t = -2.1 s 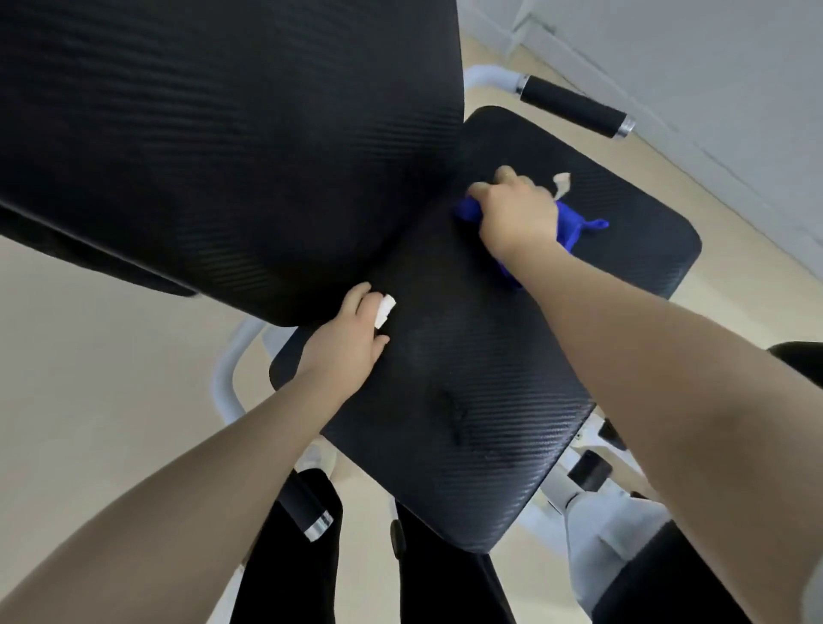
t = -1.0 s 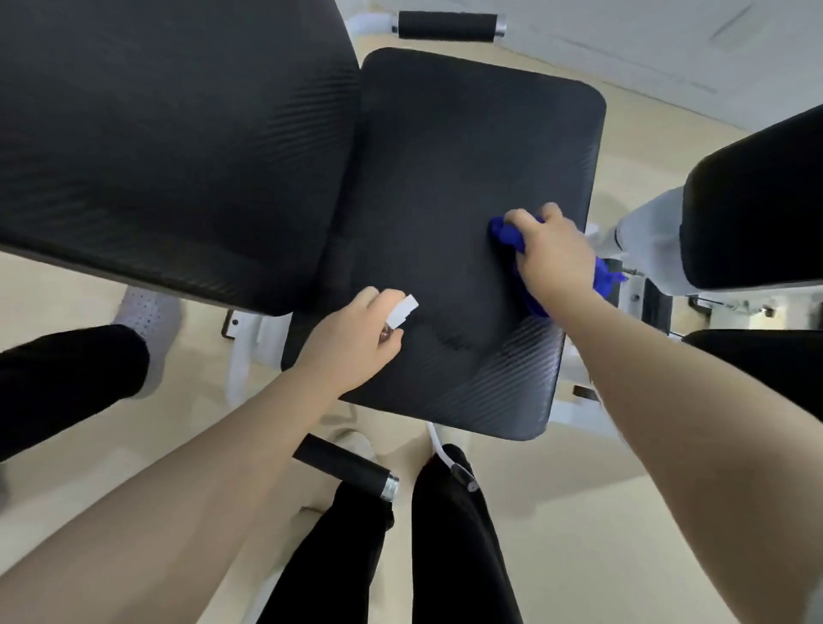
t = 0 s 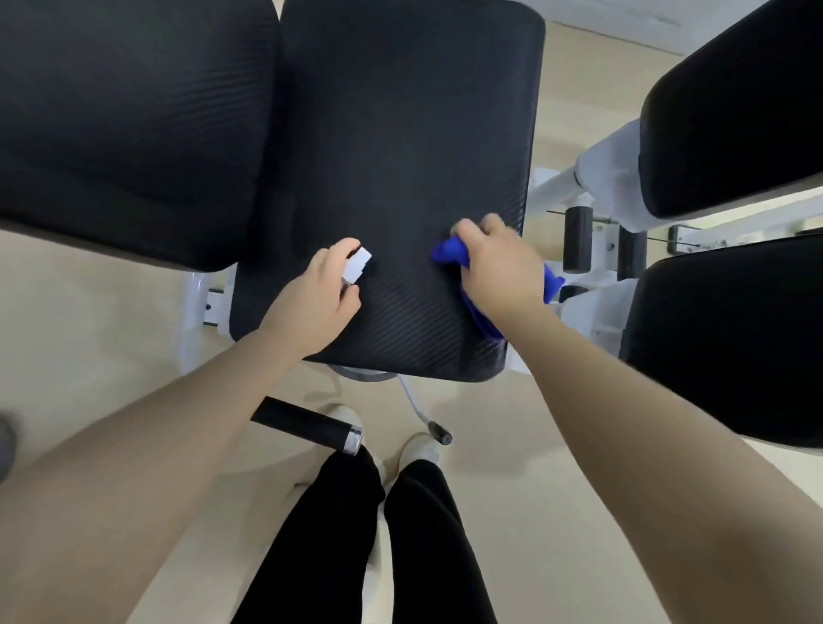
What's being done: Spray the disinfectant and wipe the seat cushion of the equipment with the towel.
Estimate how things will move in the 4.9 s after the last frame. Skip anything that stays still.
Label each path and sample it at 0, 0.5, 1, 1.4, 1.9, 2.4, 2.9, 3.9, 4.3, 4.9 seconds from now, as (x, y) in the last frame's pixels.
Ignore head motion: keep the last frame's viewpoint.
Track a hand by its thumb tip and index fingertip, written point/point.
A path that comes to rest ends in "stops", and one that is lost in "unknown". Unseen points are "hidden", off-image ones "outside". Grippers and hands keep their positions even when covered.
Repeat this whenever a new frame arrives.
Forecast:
blue towel: (473, 280) (444, 291) (440, 334) (414, 277) (378, 239) (353, 212) (344, 301) (436, 331) (516, 343) (550, 283)
small clear spray bottle with white cap: (354, 269) (315, 282) (277, 295) (248, 304) (263, 300) (252, 297) (229, 309) (289, 328) (296, 319) (317, 283)
left hand: (353, 282)/(356, 239) (330, 317)/(342, 271) (312, 326)/(321, 299) (258, 323)/(235, 287) (264, 319)/(259, 278) (266, 320)/(240, 273) (251, 332)/(227, 279) (289, 343)/(291, 286) (300, 336)/(294, 267) (327, 291)/(316, 245)
right hand: (475, 256)/(465, 238) (438, 238)/(432, 229) (427, 296)/(425, 274) (369, 310)/(342, 300) (320, 263)/(312, 268) (282, 211)/(277, 216) (261, 306)/(253, 293) (374, 363)/(349, 343) (442, 368)/(434, 343) (486, 253)/(486, 242)

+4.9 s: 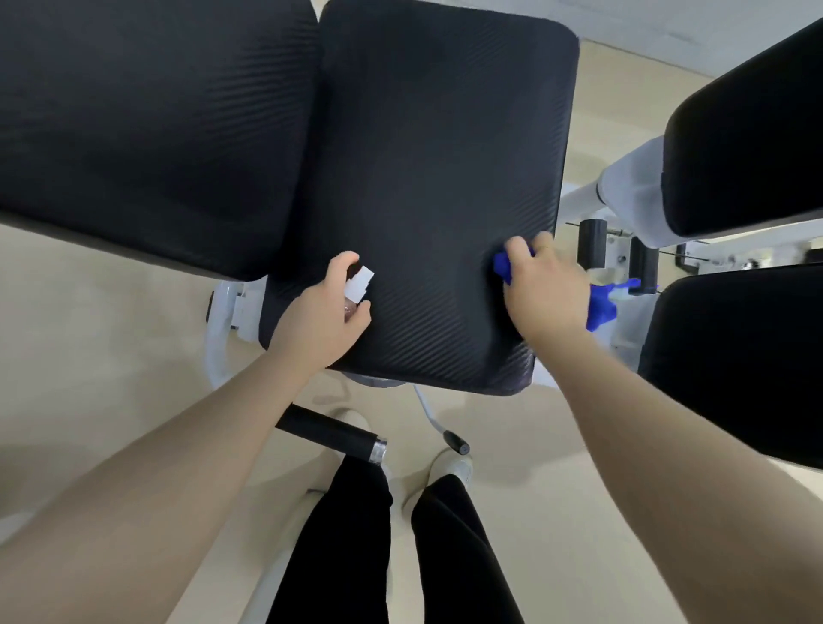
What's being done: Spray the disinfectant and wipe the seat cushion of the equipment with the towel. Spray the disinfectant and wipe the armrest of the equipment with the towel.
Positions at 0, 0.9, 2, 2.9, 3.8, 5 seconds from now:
blue towel: (589, 299) (498, 201) (507, 20) outside outside outside
small clear spray bottle with white cap: (355, 289) (337, 186) outside outside outside outside
left hand: (365, 298)/(355, 251) (343, 188)/(348, 152) outside outside outside outside
right hand: (524, 266)/(524, 254) (421, 199)/(404, 184) outside outside outside outside/(431, 8)

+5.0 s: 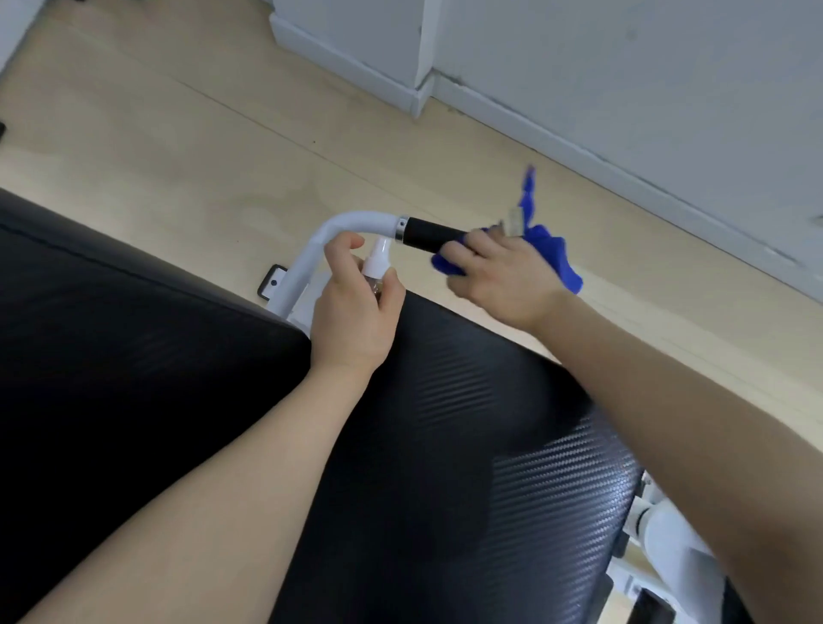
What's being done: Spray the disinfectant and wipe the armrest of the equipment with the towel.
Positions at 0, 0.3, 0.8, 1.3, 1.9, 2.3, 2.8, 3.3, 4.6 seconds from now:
blue towel: (543, 255) (522, 254) (448, 261) (441, 260) (571, 325) (473, 495) outside outside outside
small clear spray bottle with white cap: (374, 272) (377, 273) (382, 280) (377, 276) (363, 330) (343, 551) outside outside outside
left hand: (384, 271)/(356, 241) (388, 270)/(361, 240) (390, 280)/(365, 248) (385, 273)/(360, 243) (369, 319)/(354, 292) (330, 500)/(353, 475) outside outside outside
right hand: (476, 274)/(479, 287) (449, 272)/(437, 266) (445, 218)/(455, 209) (449, 231)/(447, 215) (586, 318)/(591, 313) (484, 460)/(489, 454) outside outside outside

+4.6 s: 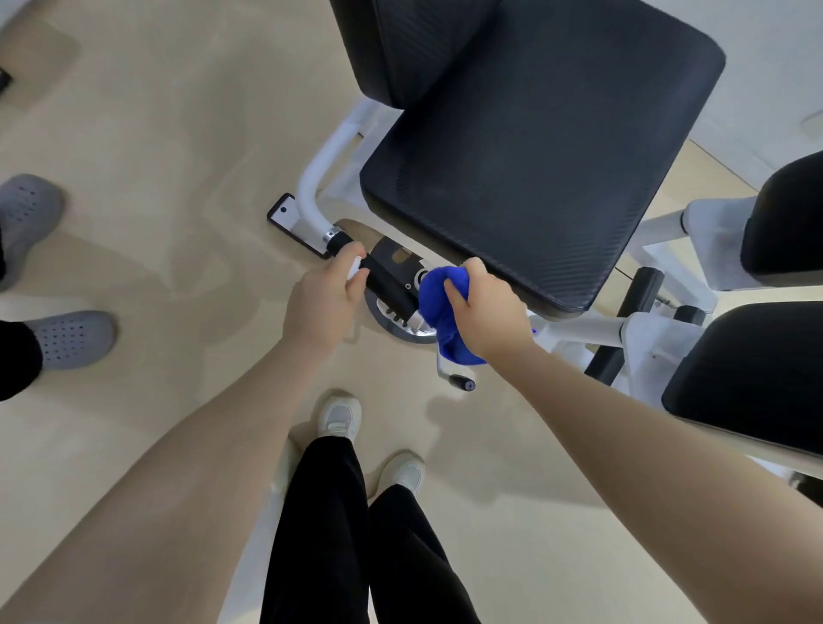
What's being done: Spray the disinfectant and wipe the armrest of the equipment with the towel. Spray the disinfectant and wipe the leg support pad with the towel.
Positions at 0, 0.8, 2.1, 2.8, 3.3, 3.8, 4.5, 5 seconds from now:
blue towel: (444, 309) (402, 257) (403, 305) (423, 328) (577, 351) (768, 434) outside outside
small clear spray bottle with white cap: (352, 269) (290, 249) (305, 246) (315, 256) (469, 268) (718, 364) outside (817, 338)
left hand: (360, 269)/(357, 254) (303, 229)/(302, 230) (320, 238)/(318, 238) (329, 251)/(328, 246) (489, 268)/(498, 232) (744, 378)/(780, 355) outside (795, 292)/(820, 332)
right hand: (457, 281)/(461, 285) (334, 233)/(345, 224) (395, 317)/(415, 297) (390, 315)/(410, 305) (562, 313)/(581, 320) (782, 447)/(789, 432) outside outside

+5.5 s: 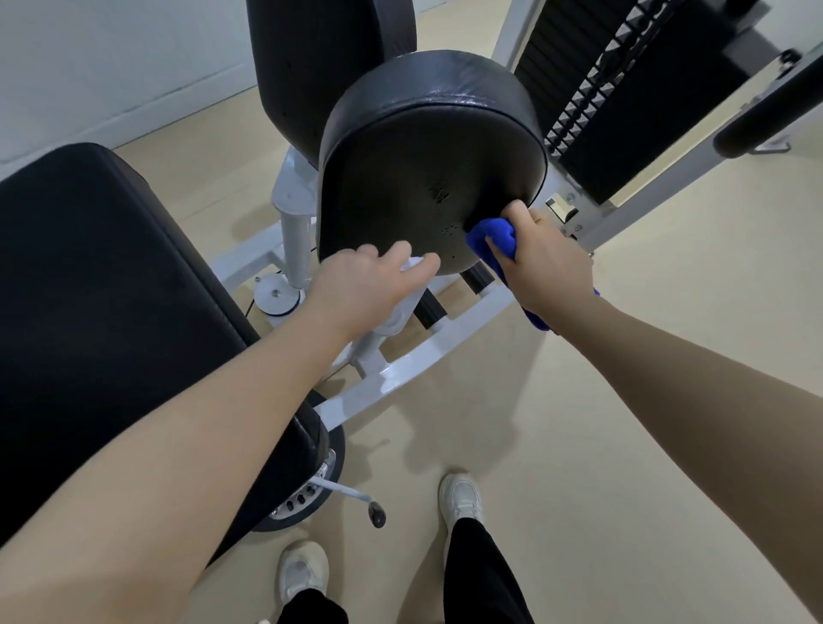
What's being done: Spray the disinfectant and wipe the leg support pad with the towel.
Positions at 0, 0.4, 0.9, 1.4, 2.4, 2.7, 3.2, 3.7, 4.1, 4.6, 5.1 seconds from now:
blue towel: (494, 244) (485, 239) (484, 247) (481, 265) (389, 258) (471, 241) (474, 228) (420, 278) (423, 276) (457, 226) (485, 234)
small clear spray bottle with white cap: (411, 264) (440, 259) (369, 257) (296, 172) (289, 197) (293, 198) (291, 202) (291, 193) (297, 181) (294, 180) (307, 163)
left hand: (358, 292)/(415, 254) (382, 268)/(442, 252) (351, 259)/(375, 196) (368, 157)/(362, 120) (356, 168)/(330, 161) (356, 175)/(329, 167) (354, 181)/(329, 169) (359, 177)/(335, 154) (357, 171)/(351, 132) (352, 167)/(346, 128) (367, 154)/(363, 127)
right hand: (500, 238)/(502, 227) (488, 229)/(500, 225) (481, 235)/(504, 237) (484, 246)/(492, 235) (405, 228)/(412, 218) (523, 206)/(533, 192) (528, 187)/(538, 175) (461, 247)/(477, 250) (475, 246)/(478, 239) (455, 250)/(453, 216) (450, 228)/(427, 222)

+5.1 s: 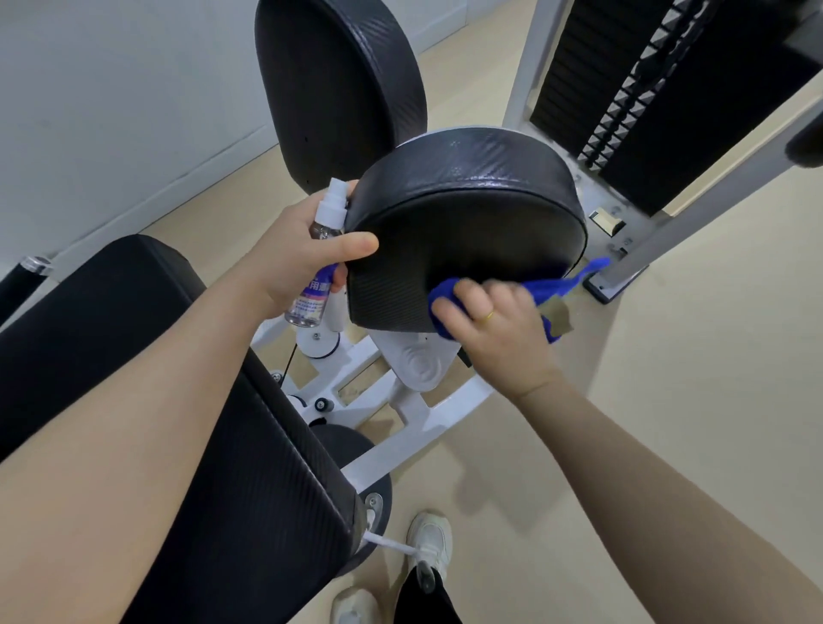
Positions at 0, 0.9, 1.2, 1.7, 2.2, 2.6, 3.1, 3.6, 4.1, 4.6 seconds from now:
blue towel: (514, 296) (495, 279) (481, 254) (386, 278) (402, 335) (408, 306) (404, 314) (396, 326) (434, 320) (522, 206)
small clear spray bottle with white cap: (320, 255) (318, 255) (311, 277) (305, 312) (309, 326) (307, 322) (306, 310) (311, 311) (302, 325) (308, 320)
black oval leg support pad: (463, 228) (459, 222) (443, 220) (419, 217) (422, 244) (421, 234) (425, 223) (435, 233) (412, 235) (418, 245)
left hand: (379, 239)/(374, 209) (373, 240)/(376, 198) (361, 252)/(359, 207) (328, 255)/(333, 234) (327, 264)/(332, 244) (325, 261)/(330, 241) (326, 254)/(328, 233) (328, 254)/(340, 234) (317, 273)/(324, 249) (317, 268)/(330, 245)
right hand: (476, 292)/(451, 289) (415, 294)/(408, 300) (396, 269)/(389, 280) (419, 242)/(437, 223) (449, 271)/(460, 276) (384, 296)/(439, 254) (429, 300)/(446, 286) (430, 311)/(443, 301) (467, 301)/(482, 282) (501, 220)/(519, 123)

